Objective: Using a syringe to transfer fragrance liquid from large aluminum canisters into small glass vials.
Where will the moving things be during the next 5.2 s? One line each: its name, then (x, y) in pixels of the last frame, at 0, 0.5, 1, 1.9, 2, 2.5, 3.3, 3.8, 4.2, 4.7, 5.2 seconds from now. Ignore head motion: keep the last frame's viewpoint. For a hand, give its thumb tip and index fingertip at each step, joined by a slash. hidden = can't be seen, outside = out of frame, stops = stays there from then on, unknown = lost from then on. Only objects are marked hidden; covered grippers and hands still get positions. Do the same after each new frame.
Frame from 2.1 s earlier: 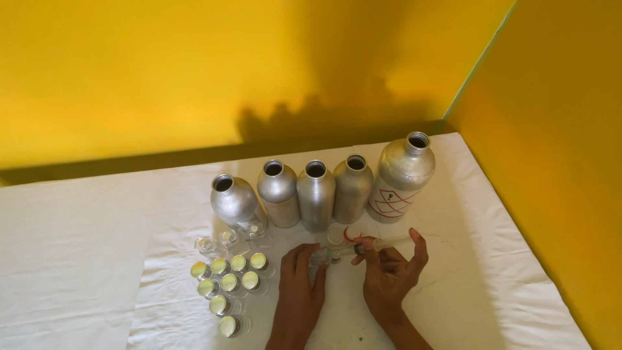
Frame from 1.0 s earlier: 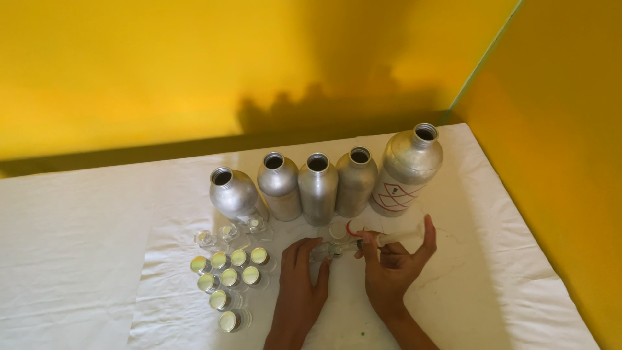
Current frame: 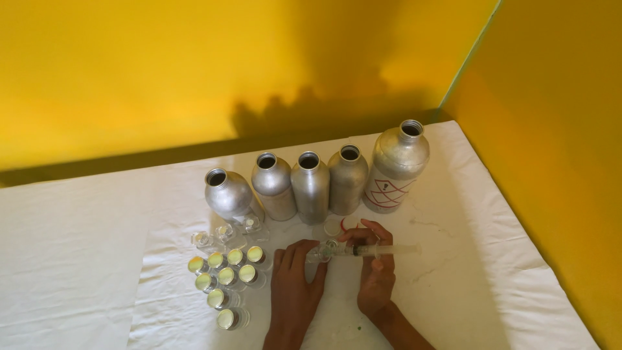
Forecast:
clear plastic syringe: (375, 250) (374, 248) (369, 255) (379, 262) (380, 264) (383, 264) stops
right hand: (377, 258)/(362, 222) (367, 252)/(363, 219) (404, 271)/(350, 252) (426, 258)/(384, 271) (429, 262)/(389, 274) (431, 262)/(391, 276) (437, 260)/(396, 275) (431, 262)/(394, 276) (433, 260)/(398, 274) (430, 258)/(398, 273) (430, 254)/(397, 272)

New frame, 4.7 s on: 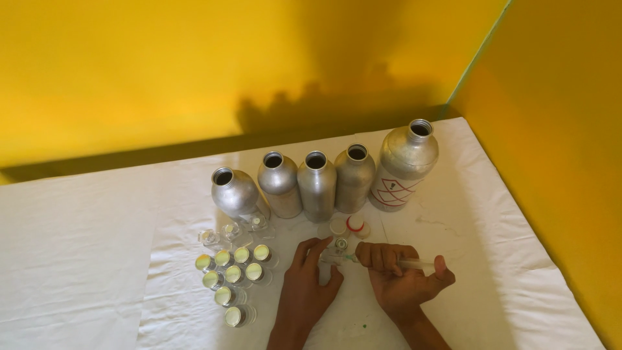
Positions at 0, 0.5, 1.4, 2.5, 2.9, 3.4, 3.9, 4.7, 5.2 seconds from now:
clear plastic syringe: (393, 262) (392, 260) (389, 254) (381, 254) (370, 233) (353, 218) (350, 215) (355, 206) (353, 185)
small clear glass vial: (328, 260) (330, 259) (331, 253) (329, 254) (324, 250) (321, 251) (321, 250) (318, 246) (315, 227)
left hand: (334, 273)/(331, 239) (338, 269)/(331, 247) (338, 267)/(330, 236) (334, 267)/(327, 241) (332, 263)/(322, 236) (333, 259)/(321, 238) (331, 257)/(322, 237) (327, 256)/(315, 234) (330, 230)/(323, 219)
right hand: (438, 257)/(404, 271) (437, 253)/(403, 270) (438, 244)/(390, 257) (422, 243)/(388, 264) (402, 214)/(377, 245) (371, 192)/(360, 230) (366, 186)/(359, 226) (374, 176)/(366, 220) (376, 150)/(361, 200)

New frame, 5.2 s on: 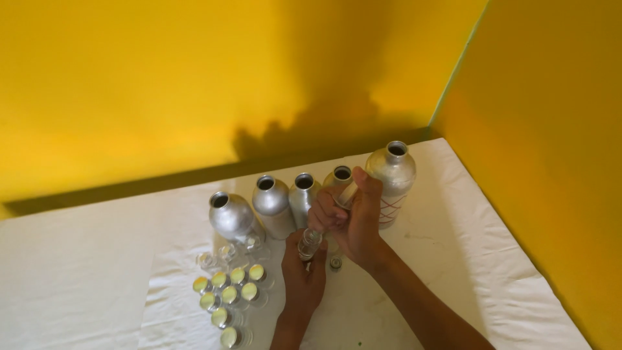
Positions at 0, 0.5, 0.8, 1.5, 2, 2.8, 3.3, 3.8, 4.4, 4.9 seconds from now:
clear plastic syringe: (340, 201) (342, 197) (345, 196) (371, 190) (381, 190) (379, 191) (372, 193) (375, 193) (369, 193) (369, 199)
right hand: (359, 169)/(348, 215) (362, 168)/(350, 210) (365, 166)/(353, 209) (406, 160)/(382, 203) (422, 161)/(393, 203) (417, 162)/(392, 204) (404, 165)/(384, 205) (411, 166)/(389, 207) (415, 178)/(374, 207) (400, 186)/(371, 213)

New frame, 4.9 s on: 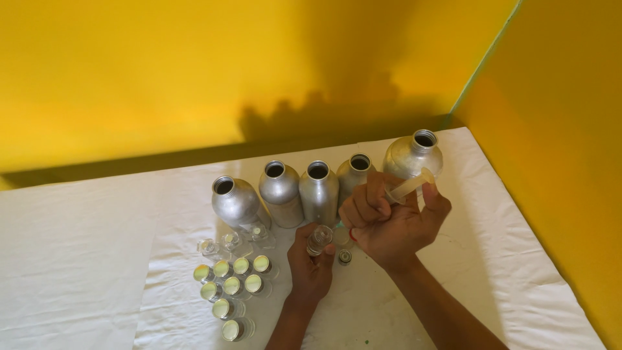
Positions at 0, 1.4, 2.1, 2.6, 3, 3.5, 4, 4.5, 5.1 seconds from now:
clear plastic syringe: (390, 197) (401, 199) (402, 198) (404, 198) (394, 195) (383, 190) (386, 191) (379, 196) (378, 198)
right hand: (426, 185)/(390, 212) (446, 183)/(401, 214) (445, 181)/(402, 215) (452, 183)/(402, 214) (448, 183)/(394, 210) (423, 159)/(393, 203) (423, 163)/(396, 205) (410, 168)/(389, 208) (406, 172)/(390, 210)

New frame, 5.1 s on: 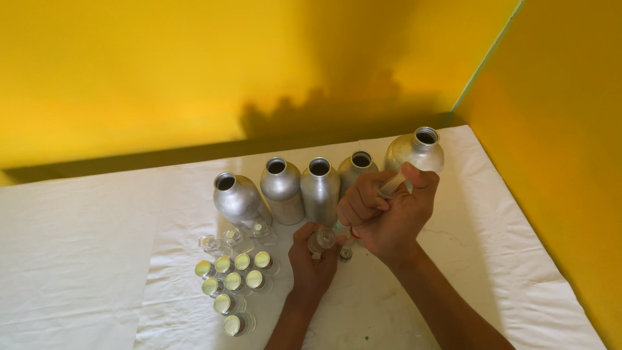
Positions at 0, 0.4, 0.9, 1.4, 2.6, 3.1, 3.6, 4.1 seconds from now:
clear plastic syringe: (380, 194) (380, 193) (380, 195) (380, 193) (369, 190) (413, 171) (452, 141) (464, 134)
right hand: (409, 169)/(392, 207) (409, 169)/(393, 205) (405, 172)/(391, 208) (402, 169)/(390, 205) (390, 162)/(375, 203) (462, 156)/(411, 171) (496, 135)/(483, 117) (504, 132)/(492, 114)

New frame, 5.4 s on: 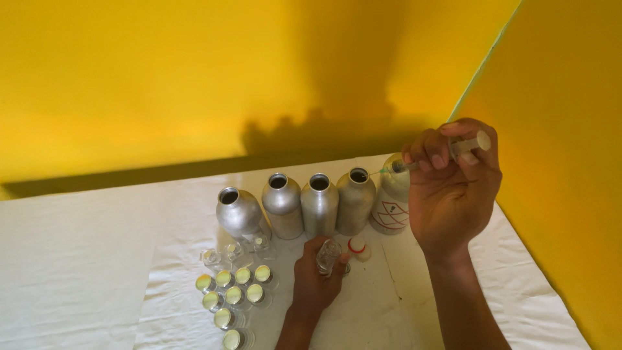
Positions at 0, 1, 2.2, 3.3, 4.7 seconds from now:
clear plastic syringe: (437, 156) (455, 149) (440, 148) (390, 167) (328, 158)
small clear glass vial: (328, 257) (328, 257) (335, 261) (323, 288) (323, 288)
left hand: (347, 258)/(329, 243) (347, 258)/(330, 243) (354, 263)/(334, 245) (342, 287)/(332, 281) (342, 287)/(332, 281)
right hand: (464, 156)/(453, 134) (507, 142)/(478, 132) (471, 145)/(463, 143) (433, 162)/(405, 166) (340, 143)/(315, 143)

